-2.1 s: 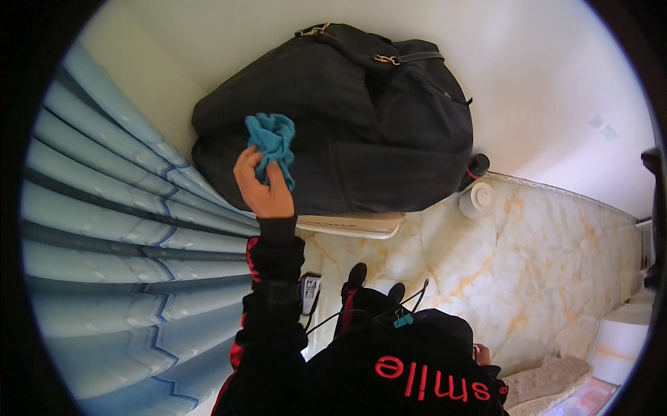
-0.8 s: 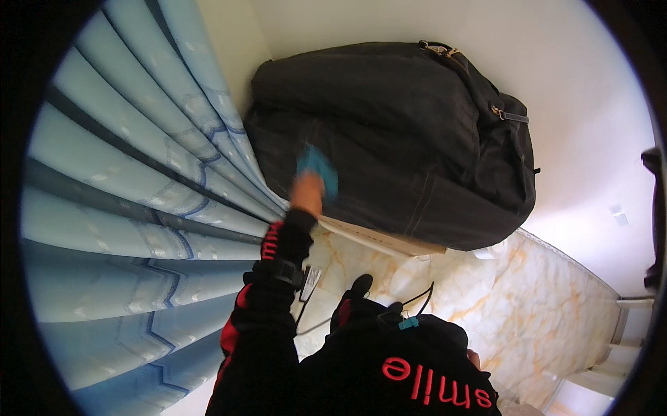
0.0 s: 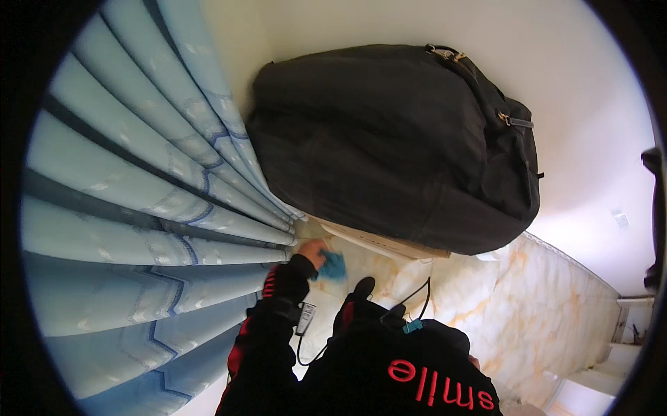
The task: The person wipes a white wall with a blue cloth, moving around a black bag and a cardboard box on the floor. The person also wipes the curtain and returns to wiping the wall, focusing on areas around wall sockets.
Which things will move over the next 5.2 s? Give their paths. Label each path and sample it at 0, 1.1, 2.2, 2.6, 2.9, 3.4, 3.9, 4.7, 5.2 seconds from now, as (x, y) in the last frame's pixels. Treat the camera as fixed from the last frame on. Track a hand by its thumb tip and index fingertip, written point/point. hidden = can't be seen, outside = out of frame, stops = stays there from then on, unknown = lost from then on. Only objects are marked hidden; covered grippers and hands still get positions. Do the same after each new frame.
blue cleaning cloth: (331, 265) (353, 158) (493, 227) (523, 235) (561, 234) hidden hidden (540, 44) hidden
left hand: (325, 255)/(325, 248) (362, 192)/(362, 189) (472, 224)/(477, 220) (520, 252)/(520, 244) (556, 237)/(555, 227) (537, 224)/(535, 215) (535, 229)/(530, 220) (536, 235)/(533, 227) (522, 234)/(518, 224)
right hand: (462, 358)/(460, 358) (451, 372)/(450, 371) (489, 358)/(491, 355) (545, 303)/(549, 294) (567, 228)/(561, 220) unknown

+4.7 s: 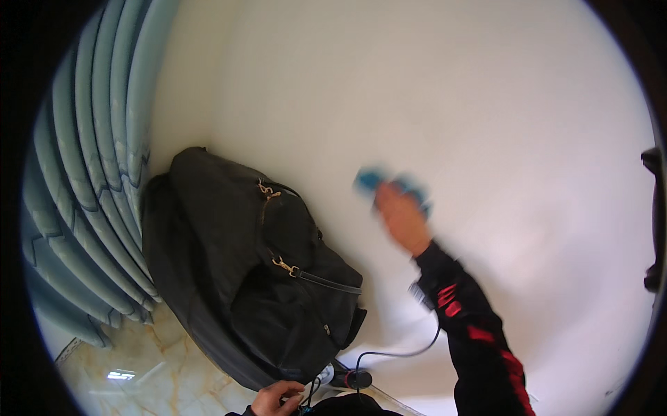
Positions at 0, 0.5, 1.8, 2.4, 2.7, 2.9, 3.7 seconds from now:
blue cleaning cloth: (392, 191) (443, 40) (544, 145) (603, 327) (618, 260) (485, 331) outside
left hand: (299, 396)/(300, 387) (279, 387)/(279, 375) (296, 381)/(297, 385) (302, 377)/(302, 386) (294, 401)/(297, 404) outside outside
right hand: (395, 204)/(392, 191) (429, 59)/(426, 43) (528, 177)/(530, 159) (606, 320)/(608, 318) (607, 249)/(613, 249) (459, 337)/(465, 332) outside

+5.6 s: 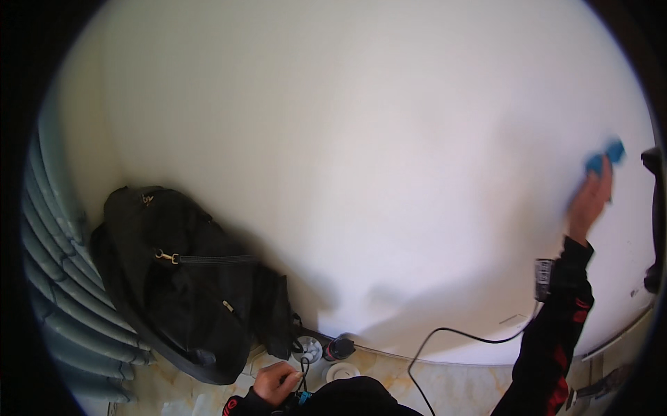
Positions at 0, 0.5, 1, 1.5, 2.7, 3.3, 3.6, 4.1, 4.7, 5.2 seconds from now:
blue cleaning cloth: (601, 163) (551, 292) (528, 16) (209, 122) (491, 253) (96, 65) (114, 159) (158, 230) outside (453, 320)
left hand: (297, 375)/(295, 376) (288, 374)/(284, 377) (249, 353)/(247, 357) (184, 337)/(184, 339) (126, 297)/(125, 299) (98, 299)/(99, 302) (89, 313)/(90, 314) (88, 299)/(88, 301) (117, 323)/(117, 324) (125, 338)/(124, 339)
right hand: (593, 175)/(602, 159) (562, 283)/(559, 279) (526, 22)/(534, 13) (209, 151)/(198, 139) (508, 243)/(512, 237) (101, 84)/(99, 76) (114, 173)/(112, 168) (154, 242)/(155, 237) (259, 26)/outside (484, 303)/(488, 298)

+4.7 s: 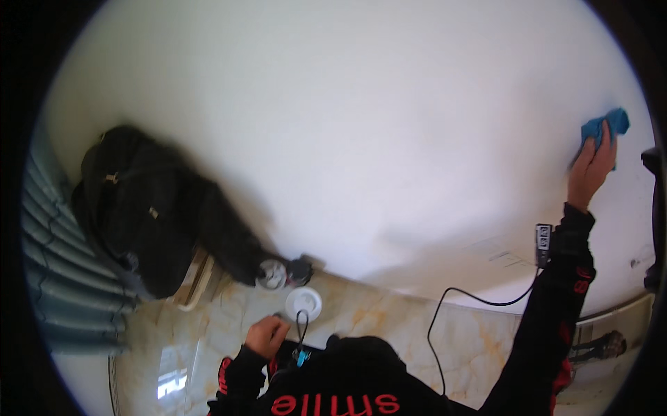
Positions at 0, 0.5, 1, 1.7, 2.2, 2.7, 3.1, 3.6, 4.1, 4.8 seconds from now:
blue cleaning cloth: (602, 130) (545, 245) hidden hidden hidden (639, 219) (646, 203) (623, 127) (582, 170) (607, 253)
left hand: (284, 327)/(281, 328) (308, 337)/(302, 340) (296, 318)/(291, 317) (267, 335)/(263, 338) (315, 330)/(307, 331) (367, 349)/(358, 351) (372, 355)/(363, 356) (419, 365)/(411, 365) (420, 369)/(414, 370) (484, 353)/(478, 354)
right hand: (588, 139)/(599, 123) (563, 235)/(559, 233) unknown

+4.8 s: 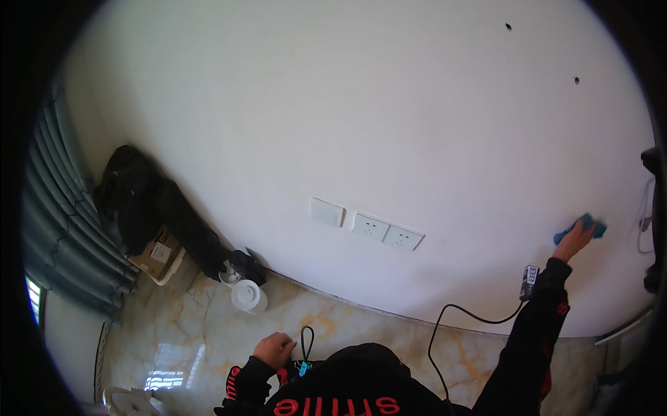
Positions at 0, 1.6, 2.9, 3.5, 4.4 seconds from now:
blue cleaning cloth: (579, 230) (302, 195) (364, 253) (249, 188) (443, 188)
left hand: (293, 345)/(290, 344) (225, 335)/(223, 336) (247, 331)/(245, 330) (205, 322)/(204, 323) (293, 240)/(295, 224)
right hand: (580, 222)/(592, 221) (296, 207)/(296, 206) (373, 251)/(380, 249) (258, 186)/(256, 183) (464, 189)/(471, 172)

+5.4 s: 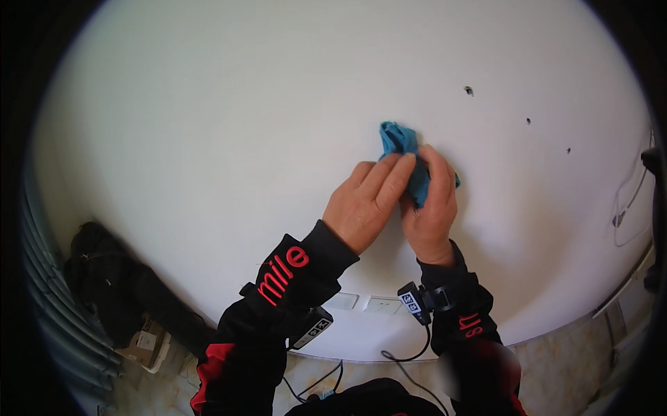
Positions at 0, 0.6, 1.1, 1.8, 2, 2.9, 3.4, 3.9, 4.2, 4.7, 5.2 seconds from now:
blue cleaning cloth: (414, 164) (363, 222) (323, 222) (329, 240) (356, 167) (457, 229) (480, 247) (486, 247) (471, 270) (448, 266) (372, 260)
left hand: (383, 204)/(403, 177) (346, 240)/(354, 225) (312, 232)/(318, 217) (312, 251)/(317, 238) (320, 204)/(330, 184) (435, 252)/(451, 237) (467, 264)/(476, 250) (471, 267)/(479, 255) (465, 278)/(472, 266) (442, 271)/(450, 258) (363, 265)/(369, 250)
right hand: (408, 197)/(418, 167) (376, 237)/(366, 217) (335, 230)/(327, 217) (338, 250)/(330, 237) (379, 202)/(372, 180) (466, 248)/(468, 237) (487, 259)/(487, 249) (491, 267)/(494, 252) (477, 276)/(477, 266) (455, 272)/(456, 259) (387, 267)/(378, 253)

